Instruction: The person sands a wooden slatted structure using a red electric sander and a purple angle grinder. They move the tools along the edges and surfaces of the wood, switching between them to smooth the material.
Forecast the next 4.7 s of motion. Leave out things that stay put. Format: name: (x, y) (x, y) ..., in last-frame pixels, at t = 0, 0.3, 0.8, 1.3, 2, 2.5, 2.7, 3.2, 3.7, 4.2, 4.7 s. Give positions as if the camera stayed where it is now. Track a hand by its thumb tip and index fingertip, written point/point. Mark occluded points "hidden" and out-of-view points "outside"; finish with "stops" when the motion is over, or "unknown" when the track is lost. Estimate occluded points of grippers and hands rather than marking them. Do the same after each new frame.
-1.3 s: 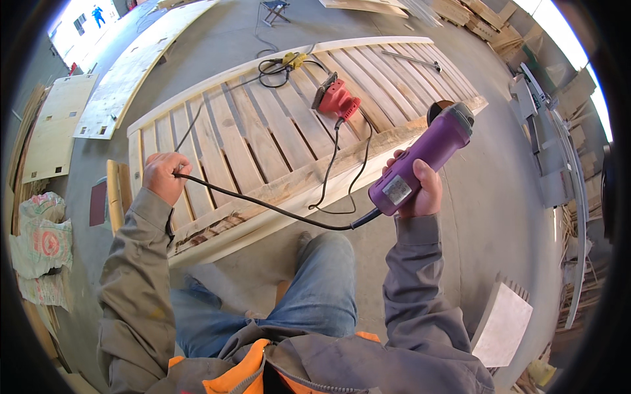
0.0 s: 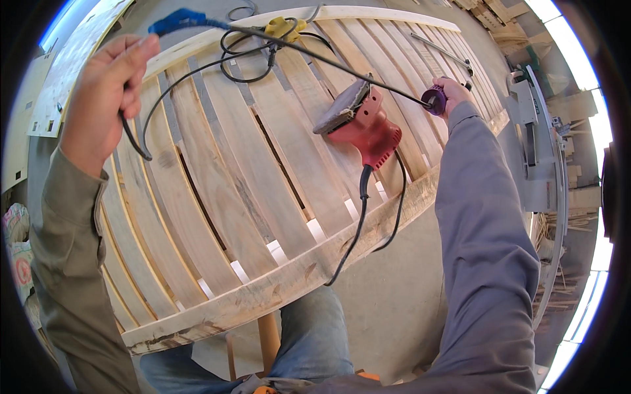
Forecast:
purple angle grinder: (441, 98) (428, 91) (426, 82) (424, 79) (428, 83) stops
red electric sander: (363, 125) (363, 125) (363, 125) (363, 125) (360, 122) (373, 105) (377, 110) (444, 293) outside outside outside
black power cord with blue tape: (182, 22) (182, 20) (184, 72) (189, 92) (261, 200) stops
left hand: (148, 40)/(151, 49) (154, 33)/(154, 45) (167, 83)/(166, 90) (176, 108)/(170, 101) (129, 306)/(118, 272) (210, 389)/(201, 378) (216, 385)/(207, 372) (239, 387)/(230, 374) outside/(240, 386) outside/(241, 380) outside
right hand: (432, 79)/(435, 81) (426, 72)/(429, 76) (410, 69)/(419, 77) (418, 72)/(421, 83) (371, 109)/(371, 111) (390, 94)/(380, 104) (398, 105)/(386, 110) (505, 247)/(484, 213) (280, 378)/(266, 347) outside/(230, 365) (222, 389)/(229, 371)

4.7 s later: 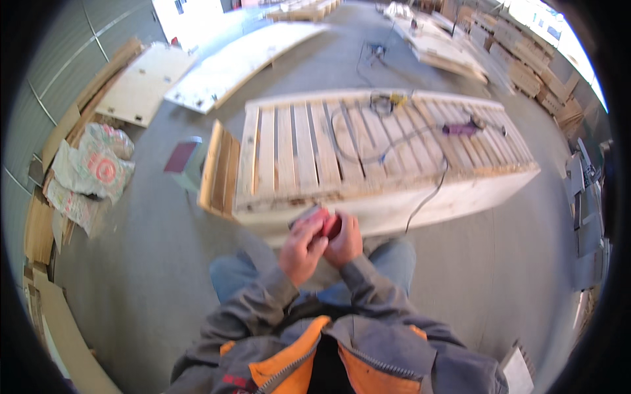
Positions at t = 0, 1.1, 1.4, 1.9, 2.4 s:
red electric sander: (319, 224) (324, 229) (355, 213) (370, 189) (266, 201)
left hand: (322, 239)/(319, 222) (323, 239)/(325, 222) (321, 236)/(318, 218) (277, 271)/(277, 263) (273, 265)/(273, 257)
right hand: (314, 236)/(337, 210) (319, 240)/(340, 214) (354, 216)/(372, 190) (373, 190)/(374, 165) (265, 205)/(266, 187)

